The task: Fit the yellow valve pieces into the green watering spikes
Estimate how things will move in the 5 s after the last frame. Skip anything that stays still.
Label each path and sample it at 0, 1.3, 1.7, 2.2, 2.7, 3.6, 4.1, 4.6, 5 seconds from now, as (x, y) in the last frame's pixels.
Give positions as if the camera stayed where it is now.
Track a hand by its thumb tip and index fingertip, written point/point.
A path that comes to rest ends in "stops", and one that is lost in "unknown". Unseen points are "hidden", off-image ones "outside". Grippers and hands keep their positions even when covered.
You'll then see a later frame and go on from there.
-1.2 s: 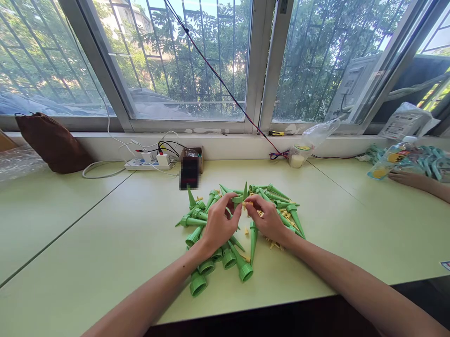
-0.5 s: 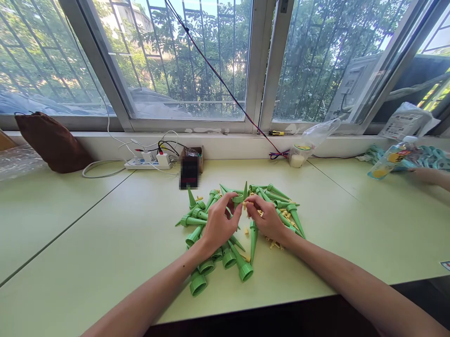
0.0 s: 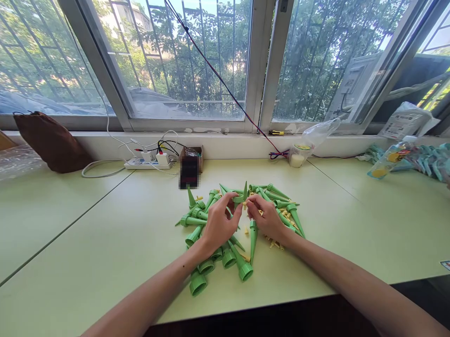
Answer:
right hand: (247, 202)/(247, 208) (245, 204)/(246, 212) (246, 204)/(246, 212) (246, 204)/(249, 215) stops

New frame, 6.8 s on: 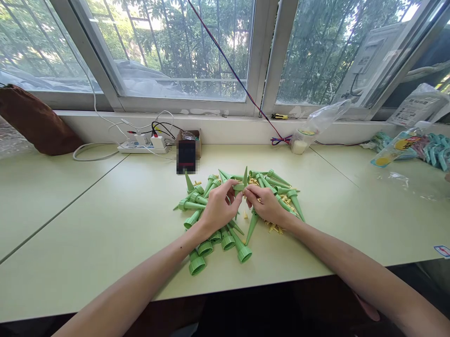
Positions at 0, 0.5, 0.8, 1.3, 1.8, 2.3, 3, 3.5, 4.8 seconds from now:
right hand: (245, 191)/(250, 203) (245, 190)/(252, 204) (248, 188)/(253, 206) (248, 187)/(248, 195) (248, 189)/(248, 192) (247, 189)/(245, 188) (244, 191)/(246, 197) (245, 190)/(245, 191) (247, 188)/(250, 199)

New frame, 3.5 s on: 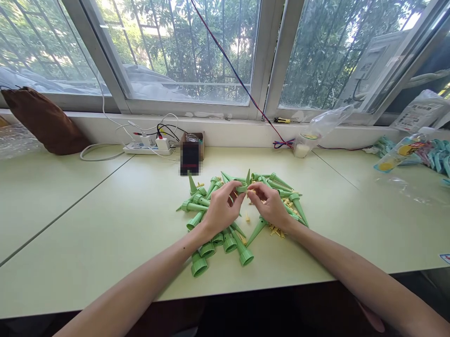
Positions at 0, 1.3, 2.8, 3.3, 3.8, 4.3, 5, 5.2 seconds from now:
right hand: (248, 192)/(247, 193) (250, 191)/(253, 202) (250, 190)/(247, 189) (251, 189)/(252, 194) (251, 189)/(253, 197) (250, 191)/(252, 198) (249, 193)/(252, 202) (249, 193)/(253, 202)

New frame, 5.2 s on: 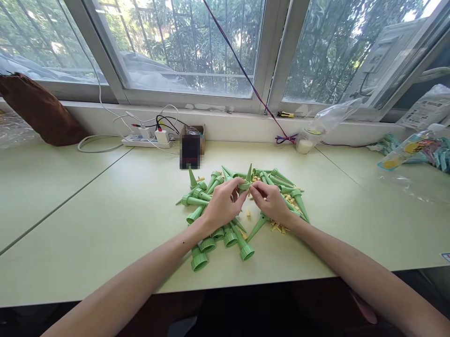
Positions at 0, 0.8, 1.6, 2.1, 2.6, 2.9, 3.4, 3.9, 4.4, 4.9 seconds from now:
right hand: (250, 188)/(253, 197) (249, 188)/(255, 199) (252, 185)/(256, 196) (251, 186)/(250, 189) (251, 187)/(251, 190) (252, 187)/(251, 191) (252, 186)/(252, 193) (252, 185)/(253, 195) (252, 186)/(254, 196) (252, 185)/(256, 198)

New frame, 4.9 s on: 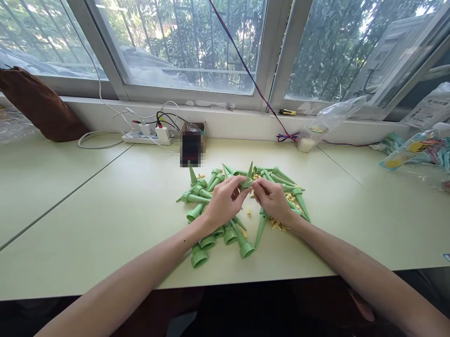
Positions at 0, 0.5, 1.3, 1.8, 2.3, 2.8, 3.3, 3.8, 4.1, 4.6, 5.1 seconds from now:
right hand: (253, 183)/(257, 196) (253, 183)/(258, 197) (254, 184)/(254, 188) (254, 183)/(253, 190) (253, 184)/(253, 186) (254, 184)/(254, 190) (254, 183)/(254, 190) (253, 183)/(255, 191) (254, 182)/(260, 197) (252, 183)/(251, 186) (253, 183)/(252, 188)

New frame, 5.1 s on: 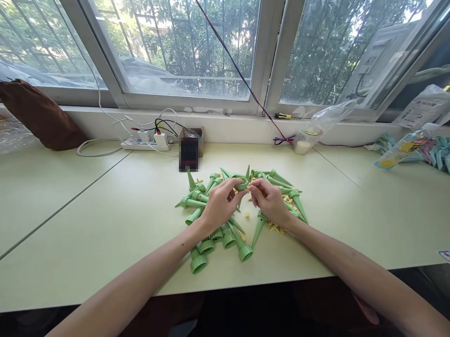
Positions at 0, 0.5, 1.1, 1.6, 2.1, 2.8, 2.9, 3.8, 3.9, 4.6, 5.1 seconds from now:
green watering spike: (241, 187) (243, 189) (244, 185) (242, 187) (243, 195) (248, 200) stops
green watering spike: (259, 227) (259, 227) (259, 227) (259, 227) (259, 227) (259, 227) (259, 227) (259, 227) (259, 227) (259, 213) (257, 208)
left hand: (247, 191)/(245, 186) (247, 192)/(246, 188) (243, 185)/(241, 189) (238, 181)/(236, 181) (239, 185)/(238, 186) (240, 186)/(240, 188) (240, 186)/(240, 188) (247, 191)/(245, 195) (247, 191)/(245, 195) (258, 220)/(262, 201) (253, 216)/(264, 199)
right hand: (251, 186)/(250, 191) (252, 184)/(252, 195) (246, 192)/(246, 176) (249, 186)/(252, 173) (242, 197)/(241, 194) (246, 186)/(245, 188) (247, 186)/(250, 192) (246, 190)/(256, 204) (249, 188)/(257, 202) (273, 182)/(265, 196) (270, 182)/(264, 196)

